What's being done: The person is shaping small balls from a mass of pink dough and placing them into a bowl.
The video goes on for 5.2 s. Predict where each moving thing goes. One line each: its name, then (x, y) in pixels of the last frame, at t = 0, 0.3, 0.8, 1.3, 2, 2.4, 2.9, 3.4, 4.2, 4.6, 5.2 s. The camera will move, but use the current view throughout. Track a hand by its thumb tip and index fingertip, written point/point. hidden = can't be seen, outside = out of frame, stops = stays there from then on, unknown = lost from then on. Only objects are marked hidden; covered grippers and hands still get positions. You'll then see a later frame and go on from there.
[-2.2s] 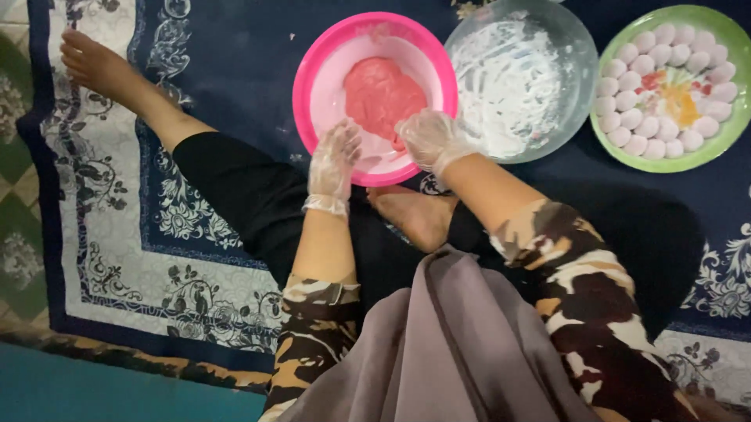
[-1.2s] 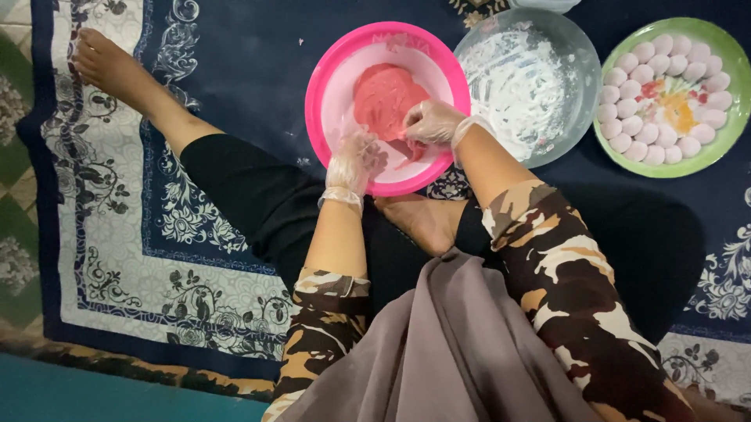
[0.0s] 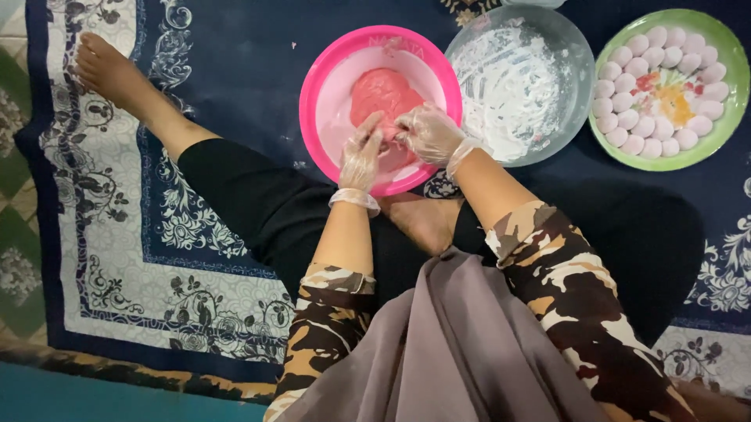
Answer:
small piece of pink dough: (391, 130) (392, 139) (390, 145) (384, 149) (414, 139) (480, 154) (532, 167) (520, 156) (513, 169) (497, 175) (505, 168)
left hand: (381, 130)/(379, 113) (391, 136)/(386, 133) (413, 142)/(406, 134) (391, 147)/(391, 144) (410, 146)/(404, 124) (486, 159)/(476, 132) (529, 154)/(528, 159) (517, 168)/(503, 161) (516, 174)/(508, 162) (477, 164)/(478, 165) (475, 171)/(489, 162)
right hand: (395, 138)/(402, 138) (392, 156)/(395, 126) (397, 160)/(408, 145) (397, 153)/(411, 152) (430, 120)/(421, 106) (500, 160)/(498, 135) (525, 180)/(533, 154) (532, 151)/(529, 145) (523, 159)/(515, 148) (515, 157)/(511, 154) (493, 172)/(512, 165)

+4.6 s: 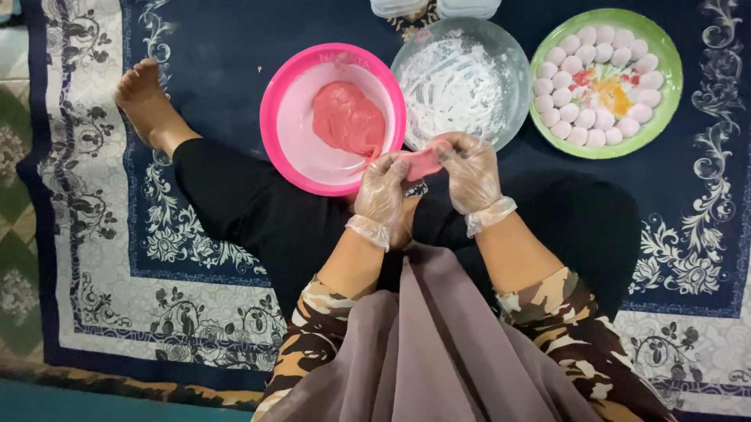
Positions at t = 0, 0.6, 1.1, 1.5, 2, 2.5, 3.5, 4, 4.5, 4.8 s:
small piece of pink dough: (422, 162) (431, 155) (421, 147) (419, 153) (409, 154) (415, 154) (421, 152) (415, 158) (423, 140) (420, 161)
left hand: (408, 155)/(409, 155) (409, 162)/(423, 154) (417, 159)/(412, 151) (433, 154)/(427, 144) (417, 154)/(413, 144) (406, 149)/(405, 139) (378, 144)/(387, 148) (411, 151)/(411, 148) (410, 154)/(394, 128) (420, 159)/(417, 147)
right hand: (430, 143)/(430, 141) (414, 158)/(430, 150) (411, 153)/(417, 136) (411, 159)/(411, 143) (397, 158)/(399, 141) (403, 156)/(406, 142) (456, 120)/(449, 123) (407, 170)/(409, 151) (420, 142)/(427, 134) (410, 157)/(418, 143)

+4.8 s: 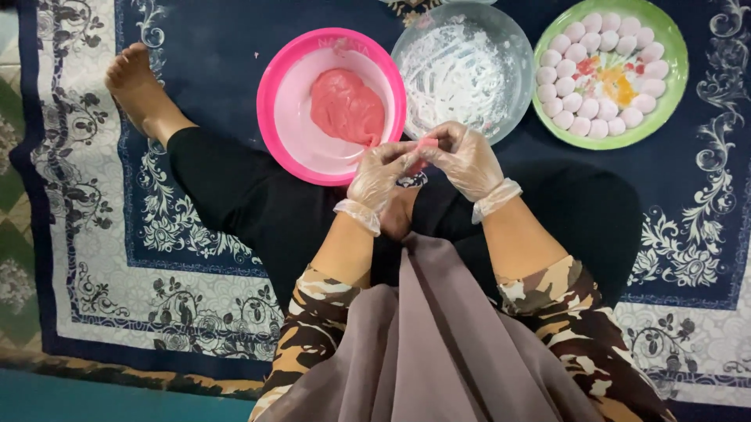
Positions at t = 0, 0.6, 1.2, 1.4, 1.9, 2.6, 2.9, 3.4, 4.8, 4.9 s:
small piece of pink dough: (422, 154) (419, 148) (430, 146) (430, 143) (422, 148) (416, 140) (410, 145) (413, 142) (414, 135) (420, 130)
left hand: (422, 152)/(420, 139) (424, 160)/(419, 152) (423, 156)/(419, 157) (416, 154)/(414, 154) (417, 154)/(419, 146) (417, 153)/(407, 126) (418, 148)/(415, 136) (428, 147)/(420, 140) (408, 147)/(407, 131) (405, 149)/(400, 124)
right hand: (413, 150)/(420, 135) (405, 158)/(414, 134) (428, 126)/(433, 125) (442, 118)/(444, 123) (411, 148)/(421, 135) (420, 139)/(417, 128) (399, 157)/(403, 131) (416, 138)/(418, 129) (410, 143)/(417, 129) (413, 132)/(417, 119)

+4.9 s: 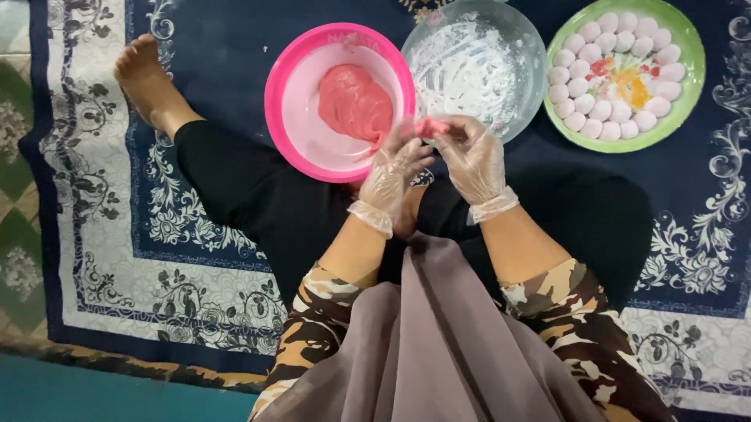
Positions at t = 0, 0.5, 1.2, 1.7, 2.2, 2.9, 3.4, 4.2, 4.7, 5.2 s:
small piece of pink dough: (431, 128) (422, 144) (421, 144) (423, 140) (422, 145) (426, 145) (424, 144) (425, 139) (431, 129) (413, 128)
left hand: (414, 146)/(409, 120) (434, 148)/(426, 132) (443, 134)/(436, 129) (404, 135)/(404, 137) (428, 147)/(421, 135) (445, 154)/(437, 128) (440, 158)/(427, 133) (408, 140)/(407, 140) (394, 131)/(402, 134) (404, 135)/(401, 135)
right hand: (424, 129)/(429, 116) (414, 157)/(418, 132) (418, 145)/(422, 129) (446, 129)/(445, 112) (412, 157)/(418, 141) (419, 142)/(421, 128) (413, 148)/(418, 128) (440, 126)/(438, 120) (461, 109)/(469, 109) (432, 130)/(433, 113)

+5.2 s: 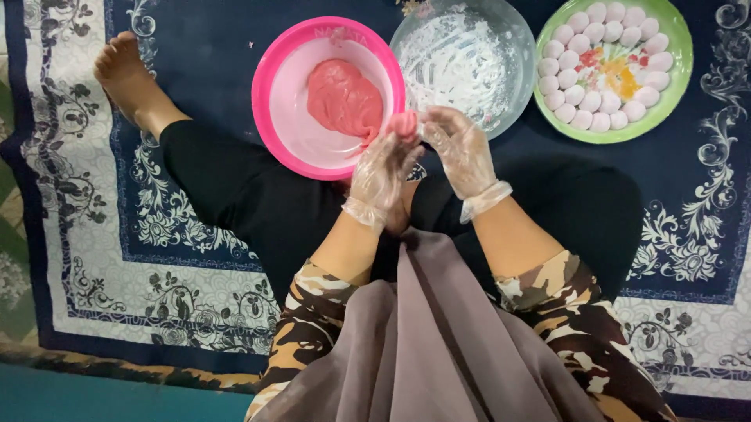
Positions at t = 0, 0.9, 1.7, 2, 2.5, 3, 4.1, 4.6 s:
small piece of pink dough: (404, 125) (416, 146) (414, 142) (416, 139) (416, 133) (405, 128) (415, 143) (410, 140)
left hand: (395, 132)/(392, 132) (418, 138)/(416, 121) (422, 140)/(417, 128) (405, 137)/(401, 130) (398, 131)/(396, 138) (404, 134)/(398, 120) (425, 136)/(421, 129) (390, 136)/(388, 128)
right hand: (423, 127)/(423, 110) (408, 140)/(409, 128) (406, 141)/(409, 125) (426, 126)/(426, 117) (436, 116)/(449, 113) (416, 131)/(421, 109) (404, 147)/(407, 126) (421, 133)/(431, 117)

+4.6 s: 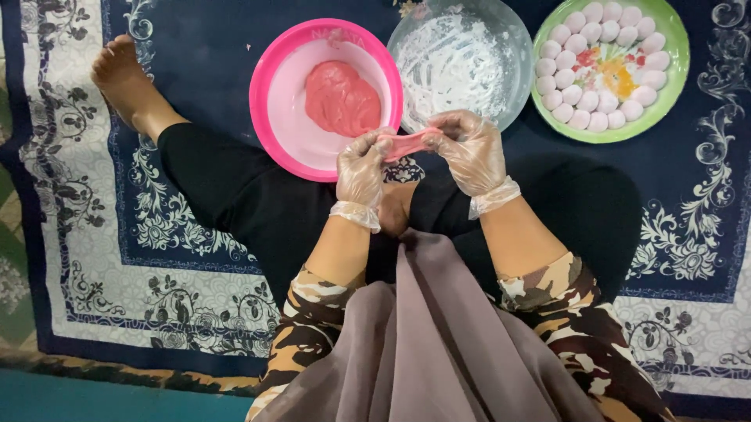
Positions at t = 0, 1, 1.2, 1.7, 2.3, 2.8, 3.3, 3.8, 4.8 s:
small piece of pink dough: (408, 143) (424, 131) (418, 145) (415, 144) (417, 139) (423, 154) (432, 162) (423, 154) (426, 154)
left hand: (388, 139)/(386, 131) (390, 134)/(398, 120) (427, 148)/(421, 132) (428, 142)/(414, 134) (401, 136)/(395, 128) (419, 150)/(418, 138) (428, 160)/(427, 148) (425, 155)/(421, 140) (424, 161)/(423, 160)
right hand: (419, 136)/(430, 120) (409, 137)/(417, 120) (408, 153)/(411, 131) (419, 136)/(418, 123) (436, 129)/(435, 110) (404, 171)/(403, 141) (422, 179)/(422, 141) (416, 186)/(415, 135) (412, 158)/(411, 137)

